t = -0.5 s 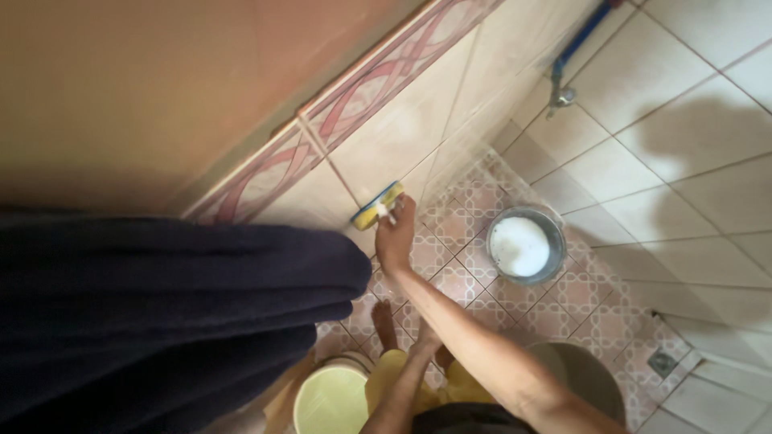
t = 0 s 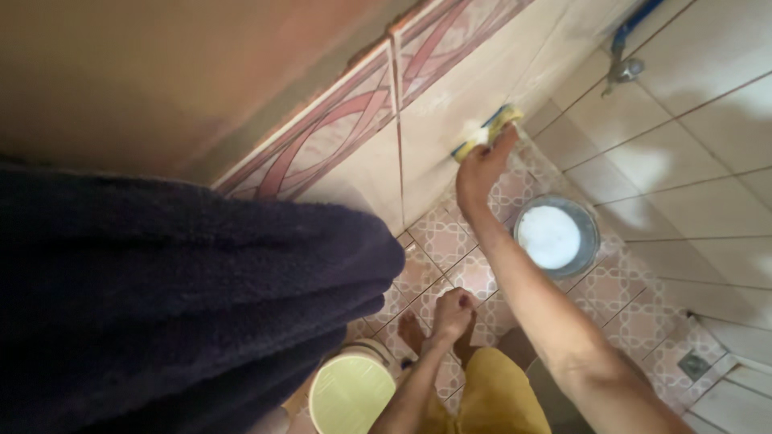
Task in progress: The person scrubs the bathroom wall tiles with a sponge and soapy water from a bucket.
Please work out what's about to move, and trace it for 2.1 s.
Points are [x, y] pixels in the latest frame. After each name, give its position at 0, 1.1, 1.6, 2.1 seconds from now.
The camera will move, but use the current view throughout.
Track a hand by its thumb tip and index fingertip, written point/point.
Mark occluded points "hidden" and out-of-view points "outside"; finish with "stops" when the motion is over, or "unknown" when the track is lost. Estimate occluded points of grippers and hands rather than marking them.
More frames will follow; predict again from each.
yellow and blue sponge: [486, 133] [445, 165] [462, 123] [441, 149]
left hand: [468, 304]/[472, 301] [455, 295]/[459, 292] [457, 281]/[457, 281] [449, 225]/[445, 224]
right hand: [482, 152]/[509, 125] [443, 177]/[458, 158] [451, 144]/[474, 116] [431, 160]/[450, 147]

